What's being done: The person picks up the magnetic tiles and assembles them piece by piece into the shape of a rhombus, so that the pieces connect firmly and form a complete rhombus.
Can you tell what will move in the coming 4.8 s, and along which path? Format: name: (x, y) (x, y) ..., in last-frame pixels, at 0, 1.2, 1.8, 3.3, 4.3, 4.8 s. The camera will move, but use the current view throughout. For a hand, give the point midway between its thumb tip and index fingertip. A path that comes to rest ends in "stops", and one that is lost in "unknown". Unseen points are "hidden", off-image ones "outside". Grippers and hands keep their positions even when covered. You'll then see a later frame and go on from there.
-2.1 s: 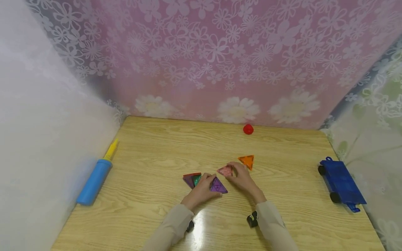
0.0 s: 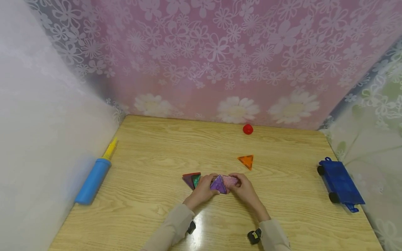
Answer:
orange triangular magnetic tile: (247, 160) (247, 160) (247, 160) (247, 160) (244, 166) (243, 168)
right hand: (233, 180) (231, 184) (230, 185) (244, 169) (246, 174) (246, 173)

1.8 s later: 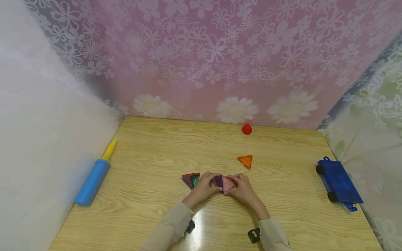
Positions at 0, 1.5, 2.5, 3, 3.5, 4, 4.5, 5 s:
orange triangular magnetic tile: (246, 161) (246, 160) (243, 166) (242, 168) (242, 168) (243, 170) (243, 171) (234, 173)
right hand: (230, 185) (243, 169) (245, 173) (245, 173) (247, 167) (249, 167) (248, 170) (239, 172)

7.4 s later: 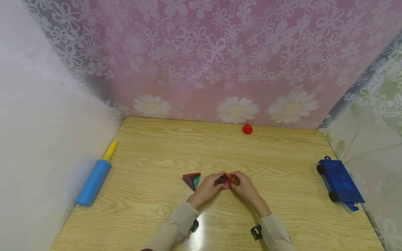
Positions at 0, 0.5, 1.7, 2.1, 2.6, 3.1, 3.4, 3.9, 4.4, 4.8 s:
pink triangular magnetic tile: (226, 184) (223, 183) (221, 181) (221, 180) (221, 179) (220, 178) (220, 178) (221, 178) hidden hidden
orange triangular magnetic tile: (232, 179) (229, 181) (227, 183) (226, 182) (225, 181) (225, 180) (225, 180) (225, 180) (220, 179) (220, 178)
purple, green and red tile pyramid: (192, 180) (192, 180) (192, 180) (194, 180) (202, 179) (208, 179) stops
left hand: (228, 177) (226, 176) (194, 176) (200, 178) (209, 177) (216, 176) (219, 177) stops
right hand: (233, 180) (228, 180) (230, 180) (229, 181) (229, 179) (228, 178) (228, 178) (228, 177) (223, 176) (224, 174)

